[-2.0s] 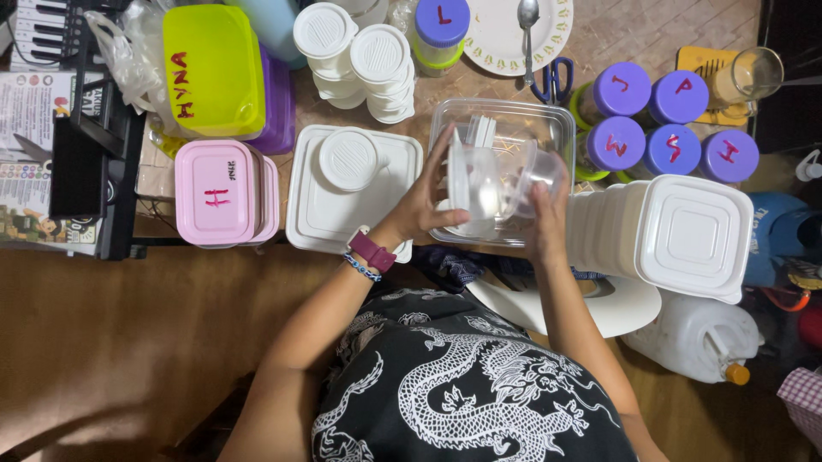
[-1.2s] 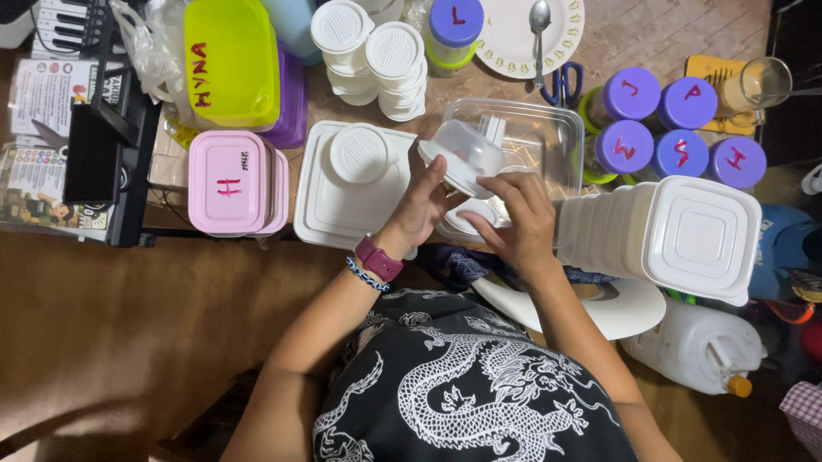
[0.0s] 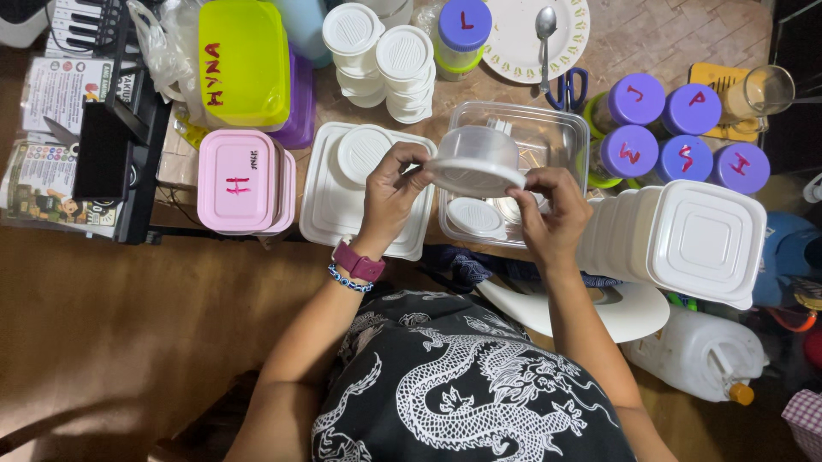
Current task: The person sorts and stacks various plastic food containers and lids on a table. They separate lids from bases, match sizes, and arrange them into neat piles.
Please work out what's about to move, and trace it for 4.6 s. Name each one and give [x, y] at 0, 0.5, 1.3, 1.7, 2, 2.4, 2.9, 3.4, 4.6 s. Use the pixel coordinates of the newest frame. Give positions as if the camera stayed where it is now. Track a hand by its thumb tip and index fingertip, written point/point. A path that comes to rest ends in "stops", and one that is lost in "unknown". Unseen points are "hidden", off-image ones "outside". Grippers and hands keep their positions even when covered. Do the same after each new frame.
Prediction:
small round clear cup: [479, 153] [384, 152] [371, 163] stops
round white lid: [475, 177] [382, 134] [370, 137] stops
small round clear cup: hidden hidden [526, 185] [526, 185] [526, 185] [527, 179] [517, 182] [495, 154] [491, 209]
round white lid: [475, 218] [475, 218] [483, 214] [480, 202] [454, 191] [450, 186] [481, 184] [486, 180] [488, 186]
left hand: [433, 172]/[430, 158] [359, 148]/[356, 138] [387, 182]/[357, 147] [455, 203]/[452, 192] [438, 195]/[435, 164] [427, 177]/[429, 158] [458, 159]/[464, 149] [469, 174]/[463, 158] [471, 206]/[476, 184]
right hand: [511, 187]/[529, 183] [494, 186]/[493, 168] [495, 247]/[497, 225] [514, 226]/[507, 213] [508, 211]/[531, 159] [522, 184]/[563, 143] [544, 189]/[513, 156] [514, 188]/[520, 175] [516, 206]/[514, 188]

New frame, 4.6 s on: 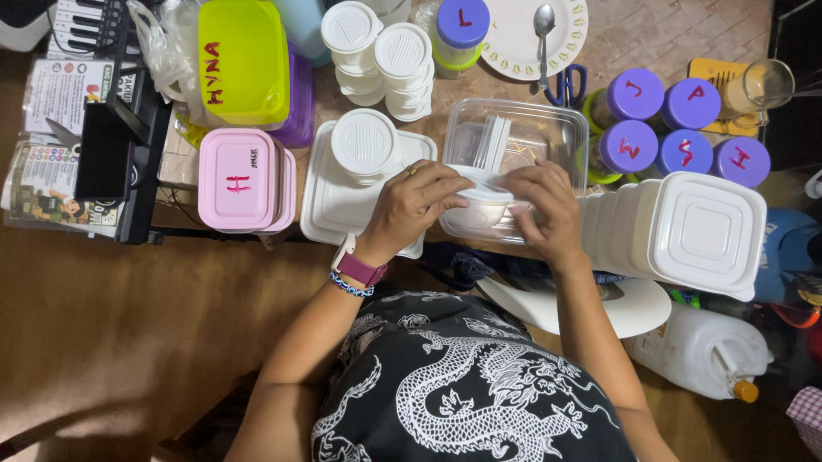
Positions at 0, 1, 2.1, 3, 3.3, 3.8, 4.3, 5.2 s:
small round clear cup: [480, 209] [485, 208] [456, 174] [372, 155] [368, 157] [362, 159] stops
round white lid: [478, 186] [483, 185] [447, 145] [367, 127] [362, 123] stops
small rectangular clear container: hidden hidden hidden hidden hidden [483, 160] [483, 161] [498, 173]
small rectangular white lid: hidden hidden hidden hidden hidden [508, 158] [514, 164] [543, 168]
left hand: [463, 206]/[468, 184] [467, 210]/[477, 184] [423, 185]/[437, 171] [381, 181]/[380, 163] [401, 191]/[402, 169] [456, 217]/[464, 207] [491, 179]/[470, 131] [487, 172]/[470, 125]
right hand: [509, 205]/[507, 187] [503, 204]/[506, 186] [502, 185]/[508, 149] [485, 185]/[482, 175] [531, 168]/[553, 153] [493, 163]/[514, 151] [500, 177]/[493, 165] [525, 185]/[518, 162]

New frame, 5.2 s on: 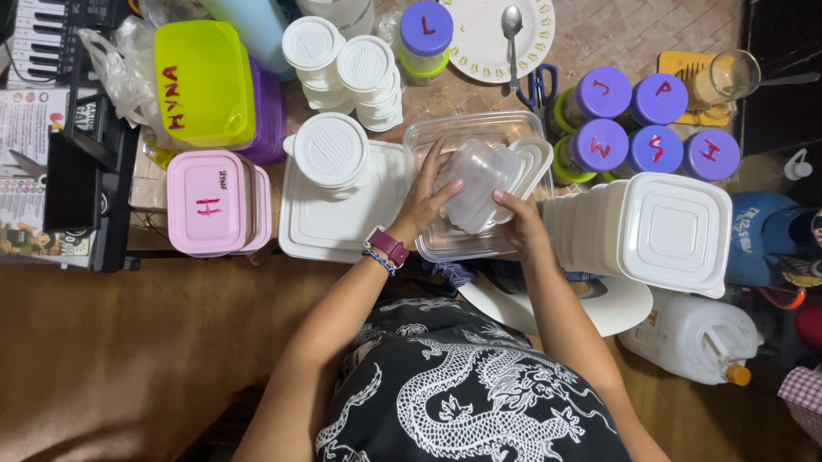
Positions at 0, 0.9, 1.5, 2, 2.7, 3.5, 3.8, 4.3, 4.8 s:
small rectangular clear container: [473, 184] [425, 176] [441, 178] [437, 185] [430, 189] [436, 214] [437, 220] [437, 140] [461, 163]
small rectangular white lid: [516, 177] [513, 163] [469, 172] [461, 177] [446, 177] [438, 208] [438, 213] [438, 130] [461, 154]
small rectangular white lid: hidden [503, 166] [450, 181] [441, 189] [430, 185] [421, 194] stops
left hand: [460, 184]/[443, 138] [402, 177]/[405, 143] [437, 189]/[435, 146] [434, 176]/[437, 178] [431, 185]/[428, 183] [411, 172]/[413, 171] [426, 169]/[422, 169] [401, 146]/[399, 138] [417, 167]/[423, 173]
right hand: [499, 195]/[494, 171] [476, 174]/[547, 136] [441, 206]/[504, 136] [428, 217]/[501, 145] [441, 209]/[480, 153] [466, 173]/[464, 169] [468, 174]/[467, 178] [520, 165]/[492, 170] [511, 167]/[511, 166]

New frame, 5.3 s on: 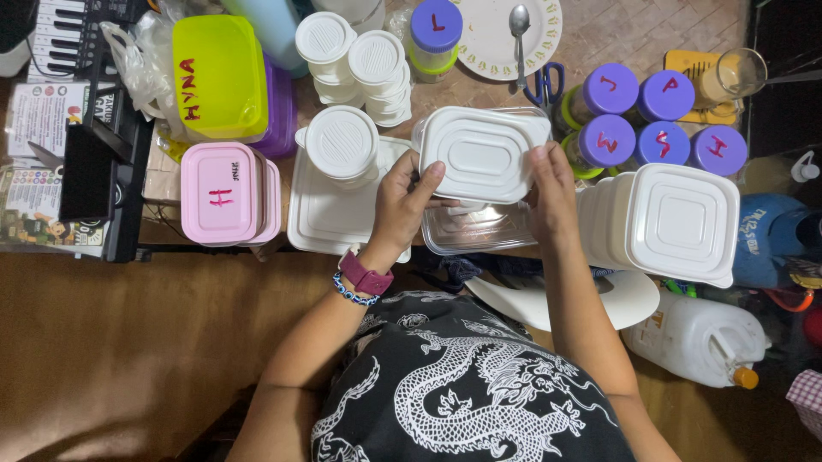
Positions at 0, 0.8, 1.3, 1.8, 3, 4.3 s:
small rectangular clear container: [479, 163] [481, 174] [480, 178] [478, 177] [447, 192] [365, 234]
small rectangular white lid: [479, 154] [481, 167] [480, 169] [478, 170] [446, 183] [363, 226]
left hand: [439, 166]/[444, 172] [445, 175]/[449, 176] [444, 177]/[448, 178] [441, 176]/[443, 180] [411, 193]/[409, 207] [348, 232]/[352, 234]
right hand: [543, 150]/[529, 152] [544, 141]/[522, 147] [531, 144]/[525, 152] [529, 144]/[523, 152] [523, 154]/[490, 149] [412, 226]/[425, 195]

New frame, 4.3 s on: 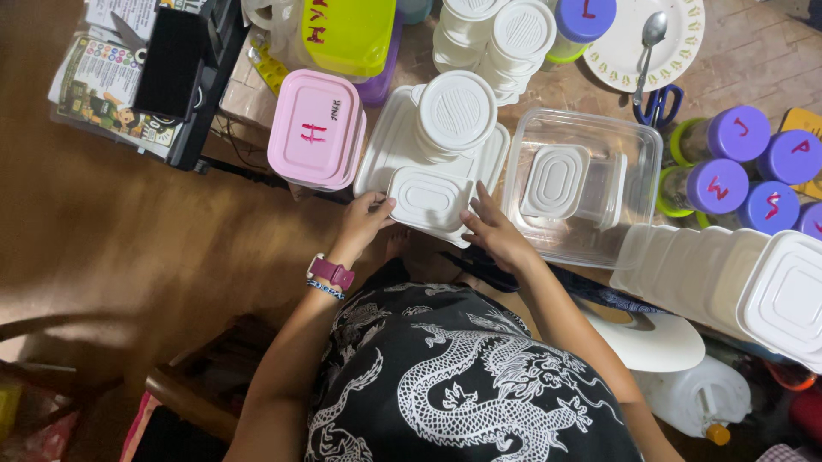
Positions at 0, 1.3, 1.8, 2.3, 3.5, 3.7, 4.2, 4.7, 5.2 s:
small rectangular clear container: [552, 189] [552, 189] [543, 176] [548, 170] [594, 187] [605, 190] [515, 159] [537, 173] [555, 192]
small rectangular white lid: [555, 180] [555, 180] [547, 167] [552, 160] [555, 298] [557, 299] [454, 251] [417, 223] [450, 217]
small lidded rectangular container: [604, 191] [604, 191] [604, 191] [582, 180] [620, 204] [614, 194] [603, 173] [565, 196] [602, 251]
left hand: [392, 199]/[393, 203] [511, 231]/[514, 215] [516, 180]/[509, 144] [520, 173]/[510, 128] [571, 235]/[530, 105] [573, 236]/[544, 109] [491, 166]/[487, 94] [461, 142]/[533, 138] [482, 155]/[526, 159]
right hand: [466, 213]/[480, 185] [537, 215]/[533, 204] [527, 239]/[520, 222] [559, 205]/[588, 193] [607, 237]/[582, 168] [601, 223]/[565, 164] [573, 189]/[615, 148] [515, 211]/[572, 159] [597, 168]/[602, 155]

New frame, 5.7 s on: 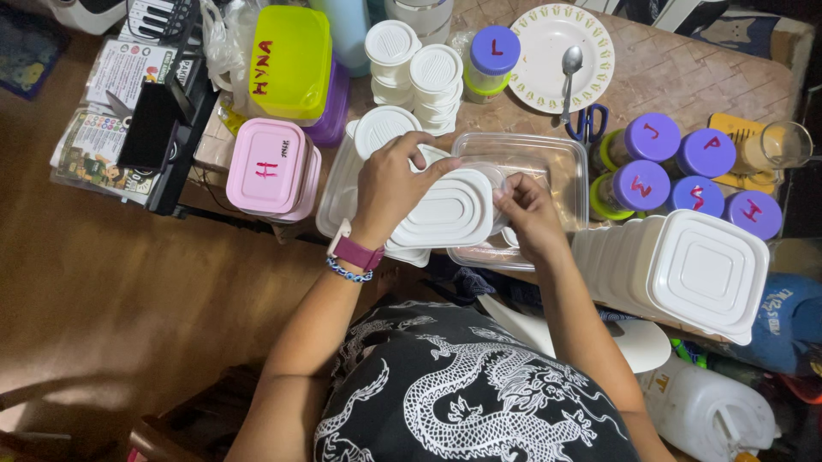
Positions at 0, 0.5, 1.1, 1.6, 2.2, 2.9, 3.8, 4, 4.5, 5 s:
small rectangular clear container: [495, 195] [466, 207] [468, 203] [479, 187] [470, 167] [470, 206] [426, 135] [416, 157] [408, 241] [408, 231]
small rectangular white lid: [441, 209] [454, 200] [465, 197] [479, 178] [469, 159] [469, 202] [426, 127] [416, 149] [408, 234] [408, 222]
left hand: [456, 163]/[430, 144] [464, 146]/[438, 149] [434, 172]/[437, 163] [432, 163]/[436, 146] [434, 166]/[434, 148] [442, 170]/[444, 164] [376, 120]/[375, 105] [375, 148]/[366, 125] [376, 234]/[372, 204] [385, 245]/[365, 201]
right hand: [495, 195]/[501, 194] [499, 197]/[498, 199] [524, 181]/[514, 187] [543, 174]/[536, 185] [535, 172]/[512, 169] [520, 167]/[510, 176] [485, 130]/[480, 125] [469, 159]/[469, 149] [443, 240]/[455, 228] [485, 228]/[494, 209]

